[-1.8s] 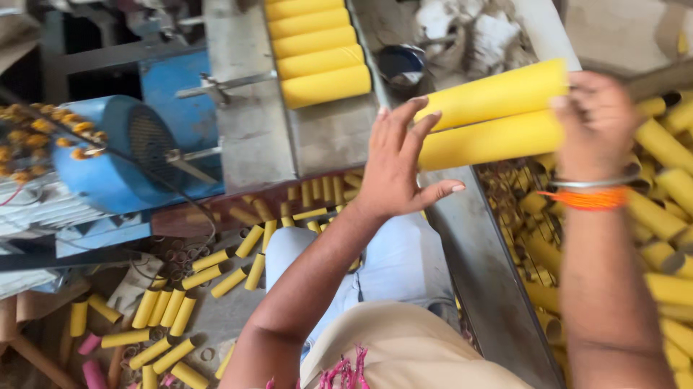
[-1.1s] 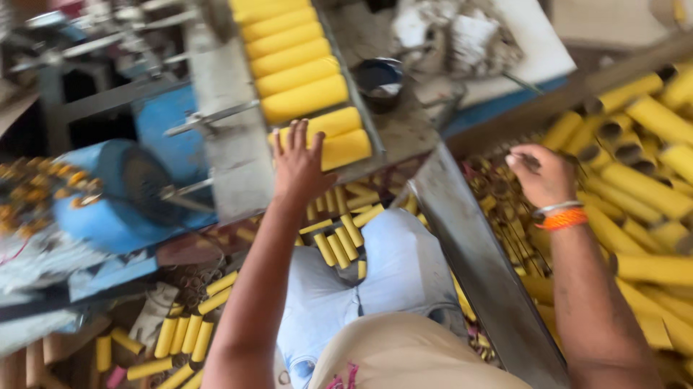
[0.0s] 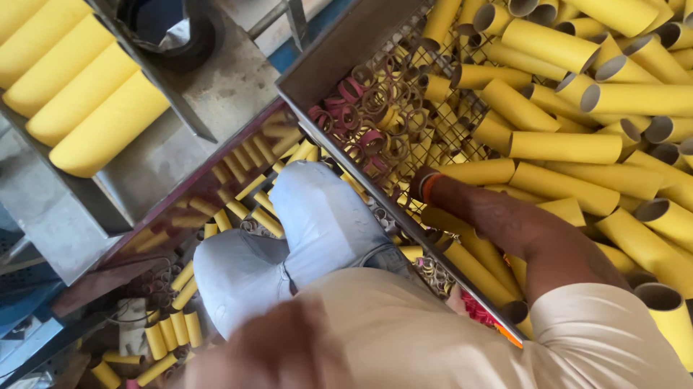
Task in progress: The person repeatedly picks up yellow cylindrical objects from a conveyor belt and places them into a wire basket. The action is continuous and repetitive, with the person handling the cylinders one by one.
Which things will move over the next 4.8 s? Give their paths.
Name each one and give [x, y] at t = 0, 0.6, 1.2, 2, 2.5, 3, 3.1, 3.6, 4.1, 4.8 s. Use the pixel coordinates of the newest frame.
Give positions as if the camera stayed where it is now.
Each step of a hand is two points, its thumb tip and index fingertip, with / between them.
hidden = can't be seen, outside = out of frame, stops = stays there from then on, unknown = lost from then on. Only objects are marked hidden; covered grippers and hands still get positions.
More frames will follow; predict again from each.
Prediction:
pair of yellow cardboard tubes: hidden [432, 125] [169, 131] [105, 119] stops
pair of yellow cardboard tubes: hidden hidden hidden hidden [414, 91] [444, 125] [449, 111] [176, 130] [162, 159] [104, 121]
left hand: [273, 344]/[289, 336] [219, 194]/[213, 194] [198, 183]/[132, 138] [330, 170]/[315, 136] [389, 143]/[372, 131] [386, 138]/[371, 104] [373, 134]/[353, 88] [198, 180]/[141, 139] [195, 197]/[150, 153] [400, 159]/[388, 147]
right hand: [415, 202]/[410, 194] [466, 95]/[458, 80] [173, 87]/[157, 76] [442, 147]/[451, 122] [407, 139]/[389, 90] [486, 106]/[475, 96] [499, 97]/[489, 89] [187, 107]/[154, 80] [417, 115]/[420, 96] [430, 149]/[432, 124]

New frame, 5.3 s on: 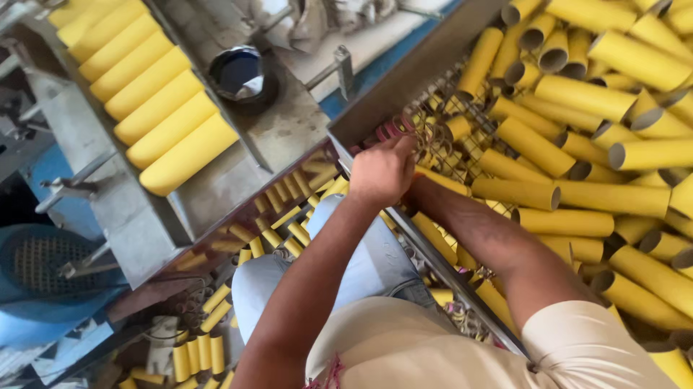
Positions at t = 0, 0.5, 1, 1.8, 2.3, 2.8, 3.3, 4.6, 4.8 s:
pair of yellow cardboard tubes: hidden [453, 149] [226, 136] [135, 95] stops
pair of yellow cardboard tubes: hidden hidden hidden hidden hidden hidden [398, 105] [170, 157] [170, 157]
left hand: [414, 157]/[413, 144] [392, 183]/[386, 169] [239, 189]/[193, 153] [333, 194]/[315, 159] [427, 210]/[422, 189] [413, 206]/[405, 191] [336, 227]/[320, 190] [329, 209]/[313, 176] [402, 204]/[390, 182]
right hand: [379, 165]/[381, 158] [485, 124]/[477, 99] [228, 113]/[213, 90] [484, 188]/[485, 177] [441, 223]/[428, 211] [434, 222]/[424, 215] [471, 81]/[475, 69] [454, 214]/[458, 204] [445, 243]/[449, 226]

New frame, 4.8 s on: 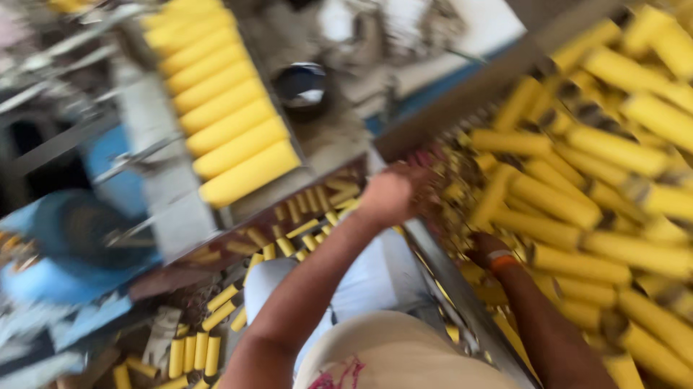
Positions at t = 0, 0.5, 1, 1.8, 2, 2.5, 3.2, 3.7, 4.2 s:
pair of yellow cardboard tubes: hidden [504, 139] [491, 147] [316, 119] [258, 157] [256, 168] [231, 143] stops
single yellow cardboard tube: hidden hidden hidden hidden hidden hidden [498, 187] [504, 132] [243, 58]
left hand: [436, 199]/[426, 178] [449, 173]/[430, 165] [455, 174]/[437, 165] [332, 185]/[297, 138] [272, 191]/[243, 155] [289, 195]/[255, 158] [440, 223]/[430, 192] [437, 225]/[434, 188] [385, 256]/[377, 216]
right hand: [464, 252]/[469, 235] [491, 165]/[495, 141] [524, 147]/[533, 139] [349, 90]/[347, 70] [268, 132]/[260, 120] [485, 150]/[488, 140] [518, 207]/[543, 180] [537, 140]/[548, 137] [261, 45]/[254, 40]

